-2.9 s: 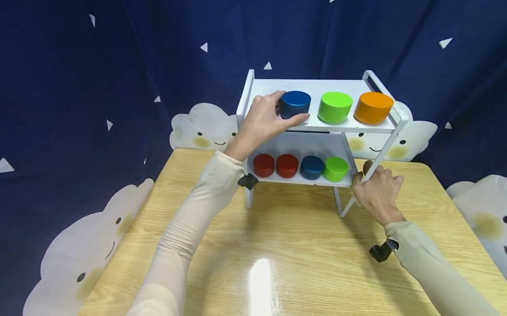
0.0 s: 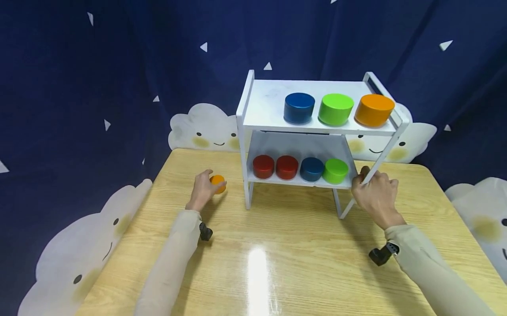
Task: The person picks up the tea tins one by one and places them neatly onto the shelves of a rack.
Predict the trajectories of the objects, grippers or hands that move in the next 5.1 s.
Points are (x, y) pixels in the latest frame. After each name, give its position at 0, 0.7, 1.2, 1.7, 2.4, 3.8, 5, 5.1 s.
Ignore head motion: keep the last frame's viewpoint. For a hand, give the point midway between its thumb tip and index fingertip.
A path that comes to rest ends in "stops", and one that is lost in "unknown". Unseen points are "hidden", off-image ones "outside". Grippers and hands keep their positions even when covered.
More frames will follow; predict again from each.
orange round tea tin: (218, 183) (216, 184) (215, 183) (216, 177) (215, 165) (218, 146) (248, 120) (250, 116)
left hand: (222, 176) (220, 183) (219, 182) (220, 176) (220, 164) (224, 145) (253, 119) (256, 115)

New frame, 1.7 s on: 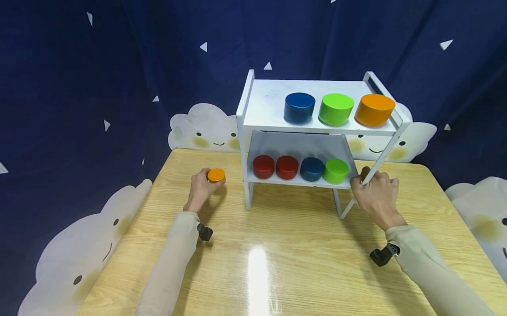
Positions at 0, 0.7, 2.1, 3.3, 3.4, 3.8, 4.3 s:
orange round tea tin: (216, 177) (215, 165) (218, 146) (248, 120) (250, 116) (260, 102) hidden
left hand: (220, 176) (220, 164) (224, 145) (254, 119) (256, 115) (266, 101) unknown

